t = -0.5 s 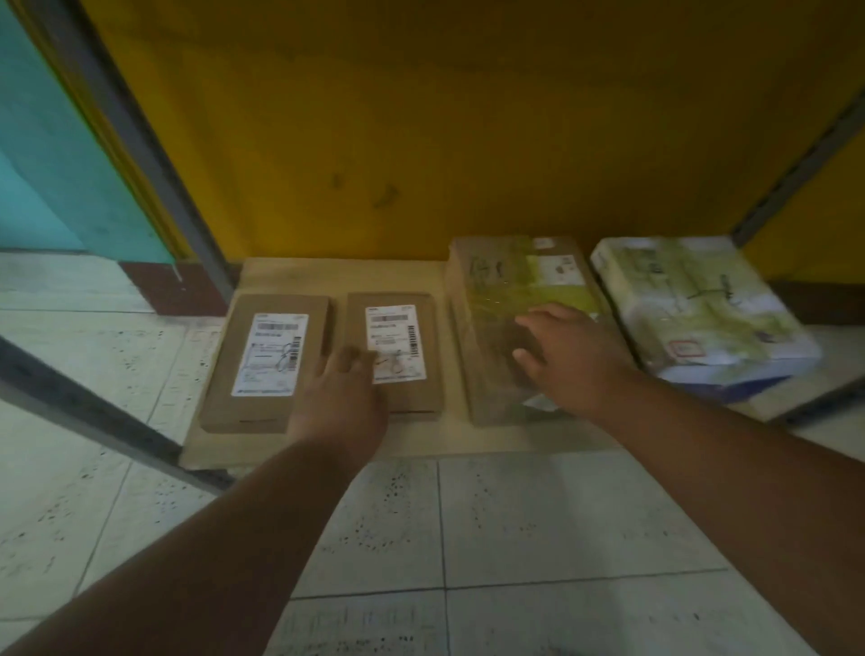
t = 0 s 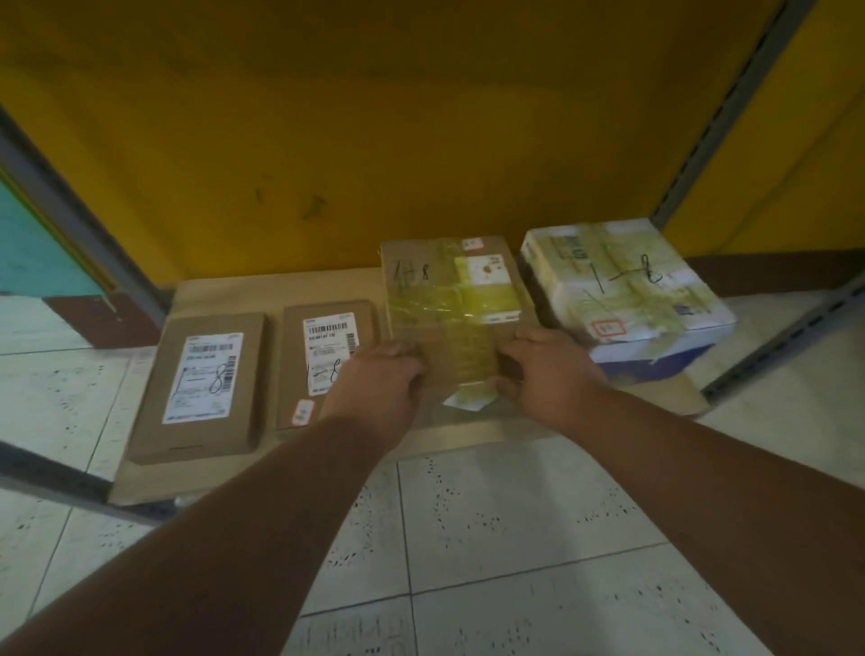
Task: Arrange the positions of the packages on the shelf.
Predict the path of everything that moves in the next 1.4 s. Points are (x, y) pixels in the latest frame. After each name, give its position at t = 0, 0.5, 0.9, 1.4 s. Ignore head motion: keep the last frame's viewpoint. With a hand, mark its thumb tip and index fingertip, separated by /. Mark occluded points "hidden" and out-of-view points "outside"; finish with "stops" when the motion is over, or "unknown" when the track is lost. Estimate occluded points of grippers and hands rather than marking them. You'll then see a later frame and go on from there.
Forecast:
brown cardboard box with yellow tape: (453, 318) (474, 313) (478, 302) (478, 302)
left hand: (417, 380)/(427, 365) (479, 370)/(471, 344) (601, 347)/(601, 311) (608, 347)/(606, 322)
right hand: (486, 379)/(498, 360) (578, 356)/(573, 351) (660, 332)/(670, 303) (673, 342)/(678, 316)

